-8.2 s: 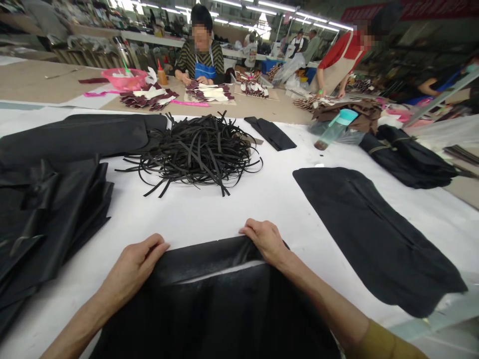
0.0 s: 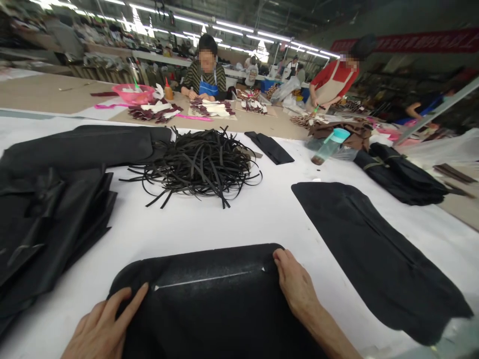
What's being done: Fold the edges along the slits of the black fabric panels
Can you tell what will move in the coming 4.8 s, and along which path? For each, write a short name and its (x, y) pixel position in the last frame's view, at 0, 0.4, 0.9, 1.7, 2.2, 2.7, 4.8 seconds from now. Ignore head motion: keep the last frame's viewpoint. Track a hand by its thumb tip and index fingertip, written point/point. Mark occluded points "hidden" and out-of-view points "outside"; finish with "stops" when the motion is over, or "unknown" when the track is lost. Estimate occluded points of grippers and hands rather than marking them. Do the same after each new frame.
black fabric panel with slit: (217, 311) (215, 328) stops
thin black strip: hidden hidden (224, 198) (227, 248) (205, 309) outside (210, 289)
thin black strip: hidden hidden hidden (215, 241) (181, 292) hidden hidden
left hand: (116, 320)/(145, 289) (123, 286)/(138, 273) (160, 267)/(172, 260) (205, 285)/(228, 270) (226, 343)/(239, 322) unknown
right hand: (281, 261)/(276, 267) (254, 238)/(249, 241) (223, 204)/(229, 205) (248, 275)/(245, 285) (252, 342)/(243, 344) outside (268, 273)/(270, 287)

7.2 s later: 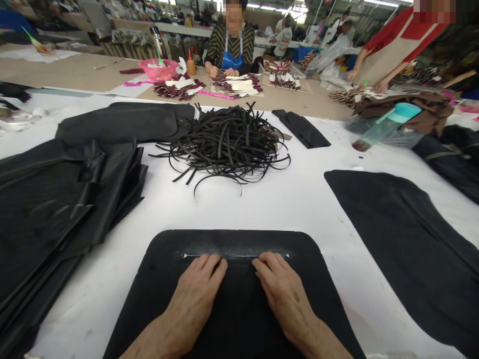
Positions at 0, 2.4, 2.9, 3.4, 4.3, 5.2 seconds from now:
thin black strip: hidden hidden (259, 307) (241, 252) (241, 251) (242, 248)
right hand: (263, 270)/(252, 265) outside (297, 296)/(304, 316) (288, 252)/(296, 267) (289, 249)/(294, 262) (292, 242)/(300, 257)

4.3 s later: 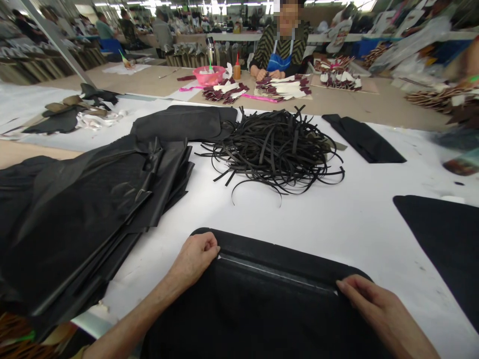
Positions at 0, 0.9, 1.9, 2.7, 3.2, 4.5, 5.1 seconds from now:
black fabric panel with slit: (262, 309) (262, 309) (262, 309) (262, 309) (262, 309) (265, 324) (263, 317)
thin black strip: (278, 268) (280, 266) (276, 266) (269, 266) (269, 265) (278, 253) (271, 269)
left hand: (218, 248)/(214, 255) (216, 257)/(229, 251) (213, 266)/(241, 257) (225, 269)/(255, 258) (219, 267)/(247, 256) (257, 315)/(286, 314) (290, 292)/(293, 304)
right hand: (338, 284)/(344, 301) (345, 277)/(355, 299) (343, 283)/(348, 297) (288, 289)/(271, 264) (311, 295)/(294, 269) (329, 259)/(314, 256) (312, 251)/(309, 254)

